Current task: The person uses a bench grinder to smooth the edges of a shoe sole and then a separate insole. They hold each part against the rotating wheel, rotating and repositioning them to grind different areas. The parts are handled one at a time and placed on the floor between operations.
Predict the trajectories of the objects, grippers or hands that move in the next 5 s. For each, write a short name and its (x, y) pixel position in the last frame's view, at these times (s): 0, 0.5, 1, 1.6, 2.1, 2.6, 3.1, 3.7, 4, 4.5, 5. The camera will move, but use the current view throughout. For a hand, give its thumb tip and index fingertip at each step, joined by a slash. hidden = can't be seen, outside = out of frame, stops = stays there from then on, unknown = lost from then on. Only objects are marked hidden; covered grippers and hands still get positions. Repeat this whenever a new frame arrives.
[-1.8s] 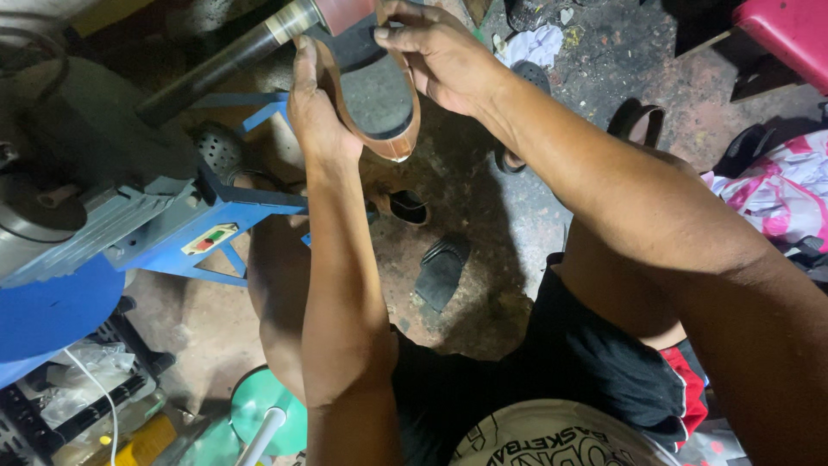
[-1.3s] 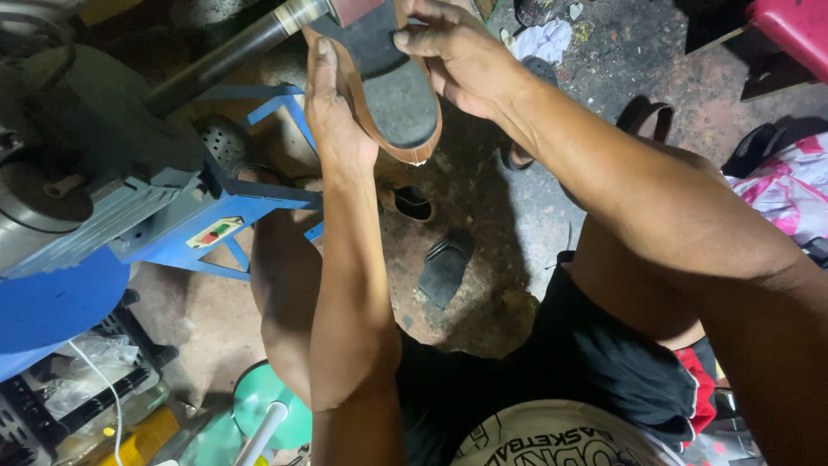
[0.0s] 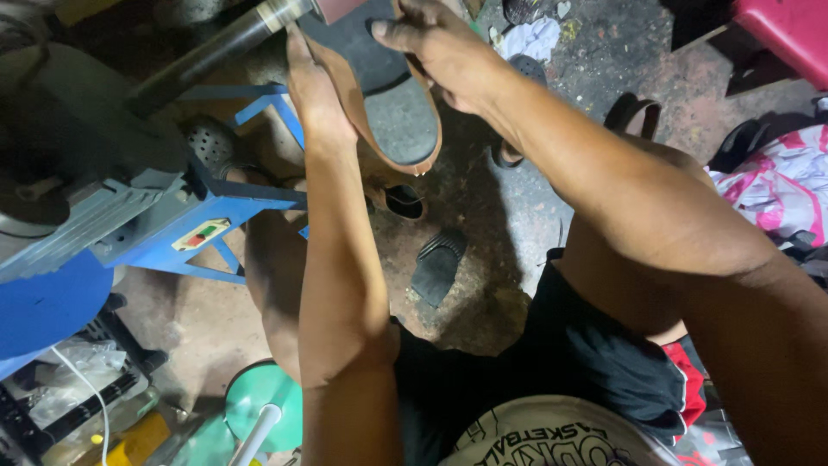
brown leather shoe with dark sole: (375, 71) (385, 81) (393, 85) (406, 112) (393, 96) (399, 110) (388, 72) (379, 99) (373, 102) (365, 96) (358, 60)
left hand: (288, 32)/(323, 15) (303, 42)/(340, 18) (313, 49)/(346, 35) (334, 91)/(367, 65) (314, 57)/(353, 43) (324, 84)/(359, 62) (307, 24)/(345, 13) (319, 78)/(335, 58) (315, 97)/(329, 79) (296, 95)/(314, 77) (269, 49)/(303, 25)
right hand: (374, 30)/(370, 13) (403, 58)/(397, 8) (409, 70)/(400, 28) (430, 121)/(408, 60) (412, 84)/(403, 37) (423, 116)/(401, 57) (400, 47)/(392, 23) (431, 95)/(407, 61) (424, 140)/(410, 94) (398, 111)/(394, 100) (370, 45)/(369, 37)

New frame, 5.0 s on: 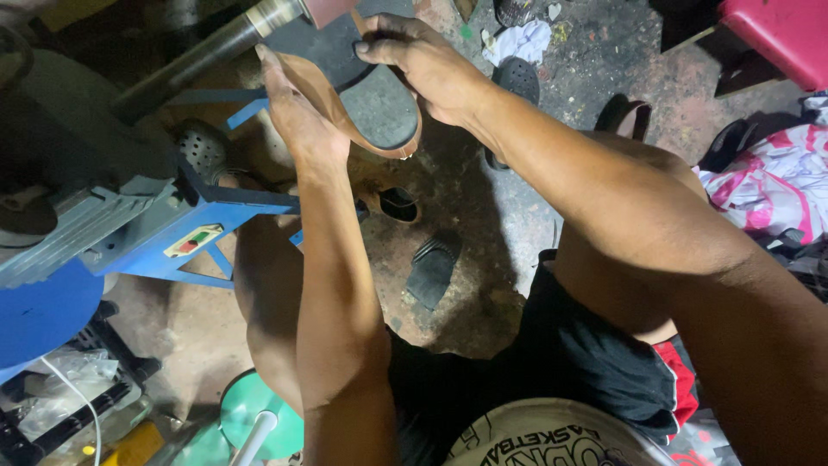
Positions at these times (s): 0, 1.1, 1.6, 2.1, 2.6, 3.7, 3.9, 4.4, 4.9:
brown leather shoe with dark sole: (349, 67) (396, 118) (407, 170) (397, 201) (386, 193) (371, 174) (351, 135) (347, 98) (472, 144)
left hand: (261, 59)/(294, 35) (348, 123)/(362, 103) (372, 194)/(383, 161) (357, 230)/(369, 203) (356, 224)/(361, 204) (293, 162)/(306, 137) (307, 136)/(301, 107) (292, 96)/(275, 77) (220, 179)/(266, 183)
right hand: (360, 52)/(360, 45) (437, 163)/(414, 136) (453, 234)/(435, 212) (455, 276)/(433, 256) (430, 244)/(429, 235) (389, 195)/(403, 195) (368, 137)/(373, 140) (361, 86)/(367, 83) (463, 149)/(476, 124)

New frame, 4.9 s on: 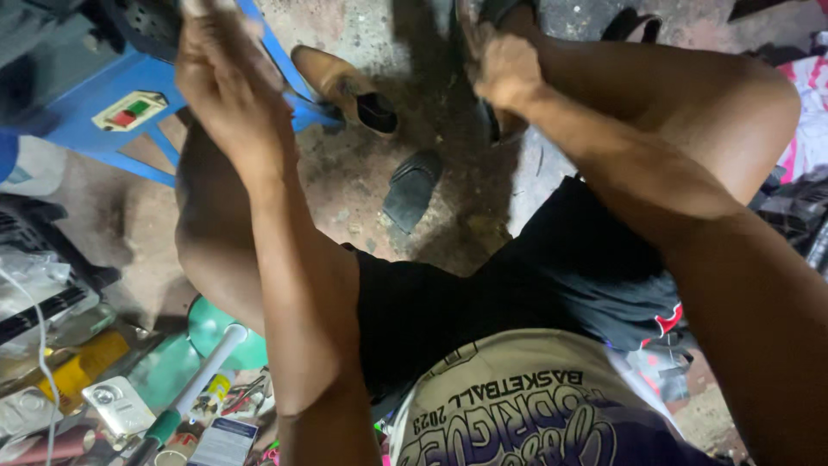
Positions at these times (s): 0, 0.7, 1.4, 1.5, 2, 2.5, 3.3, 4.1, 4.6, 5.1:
brown leather shoe with dark sole: (481, 75) (462, 163) stops
brown leather shoe with worn grey sole: (344, 91) (361, 101) (360, 96) (367, 122) (380, 189) (395, 179) outside outside outside outside
left hand: (200, 22)/(257, 43) (253, 24)/(277, 38) (279, 56)/(290, 47) (285, 65)/(305, 54) (313, 88)/(359, 60) (310, 91)/(360, 65) outside outside outside outside
right hand: (474, 71)/(491, 42) (403, 155)/(399, 141) (494, 82)/(477, 81) (506, 114)/(484, 106) (477, 184)/(451, 180) (403, 184)/(417, 93) outside outside outside outside

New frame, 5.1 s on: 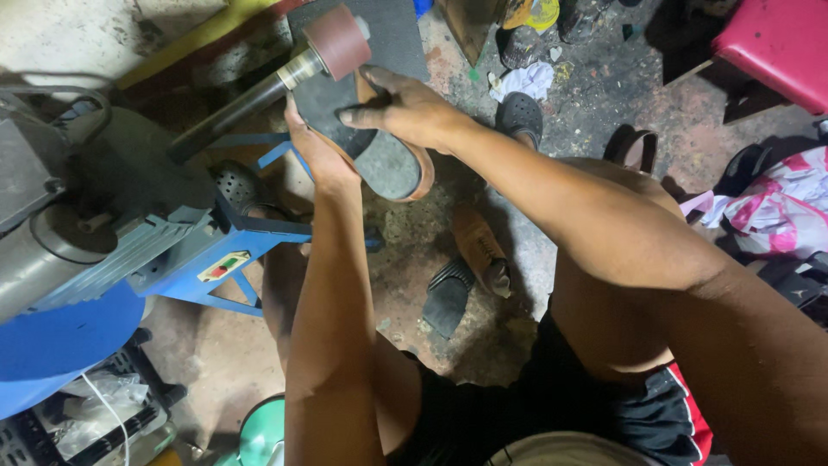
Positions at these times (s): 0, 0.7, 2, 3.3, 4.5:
brown leather shoe with worn grey sole: (360, 127) (369, 144) (375, 148) (376, 156) (404, 153)
left hand: (286, 97)/(317, 73) (304, 118)/(335, 95) (313, 105)/(345, 91) (313, 120)/(351, 104) (340, 114)/(378, 103)
right hand: (345, 124)/(366, 68) (369, 162)/(382, 86) (354, 137)/(366, 72) (367, 160)/(366, 85) (395, 97)/(405, 81)

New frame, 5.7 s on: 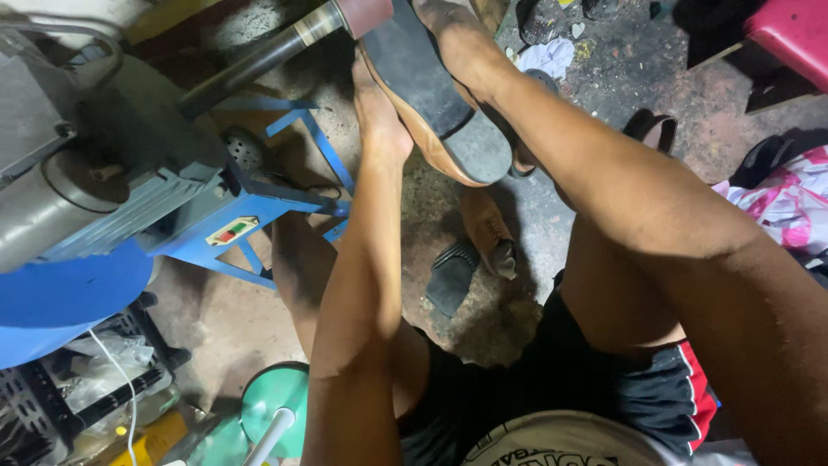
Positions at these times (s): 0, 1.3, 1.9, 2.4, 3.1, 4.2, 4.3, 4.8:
brown leather shoe with worn grey sole: (427, 91) (436, 122) (432, 129) (409, 108) (415, 133) (404, 135) (405, 130) (417, 148)
left hand: (356, 54)/(387, 38) (365, 84)/(397, 68) (362, 88)/(401, 74) (336, 50)/(374, 36) (351, 92)/(389, 78) (333, 80)/(367, 64) (330, 77)/(364, 62) (353, 95)/(386, 84)
right hand: (424, 0)/(410, 22) (433, 42)/(412, 47) (430, 58)/(421, 53) (420, 23)/(407, 24) (423, 64)/(414, 56) (391, 67)/(394, 40) (386, 60)/(392, 35) (410, 97)/(416, 61)

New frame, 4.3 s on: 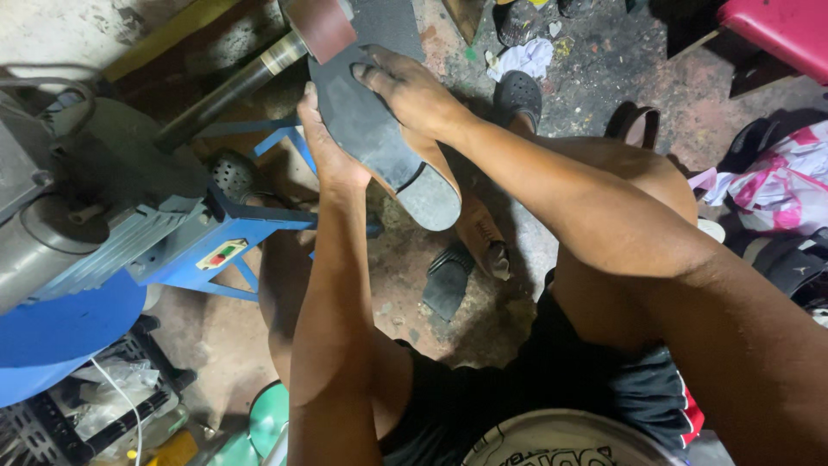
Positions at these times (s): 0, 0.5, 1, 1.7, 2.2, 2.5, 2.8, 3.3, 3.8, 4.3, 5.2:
brown leather shoe with worn grey sole: (383, 136) (397, 153) (382, 117) (384, 123) (365, 102) (363, 88) (364, 84) (377, 86) (387, 102) (393, 93) (368, 88)
left hand: (306, 90)/(339, 73) (331, 105)/(362, 92) (318, 94)/(345, 72) (333, 115)/(359, 96) (303, 82)/(335, 64) (302, 68)/(333, 52) (302, 59)/(333, 42) (311, 65)/(345, 46) (324, 86)/(356, 65) (331, 76)/(363, 55) (302, 76)/(337, 53)
right hand: (357, 69)/(363, 45) (383, 104)/(389, 68) (397, 143)/(403, 98) (399, 161)/(394, 114) (366, 104)/(364, 94) (360, 83)/(365, 74) (360, 70)/(358, 70) (372, 77)/(372, 73) (395, 108)/(402, 80) (395, 90)/(390, 88) (369, 86)/(364, 79)

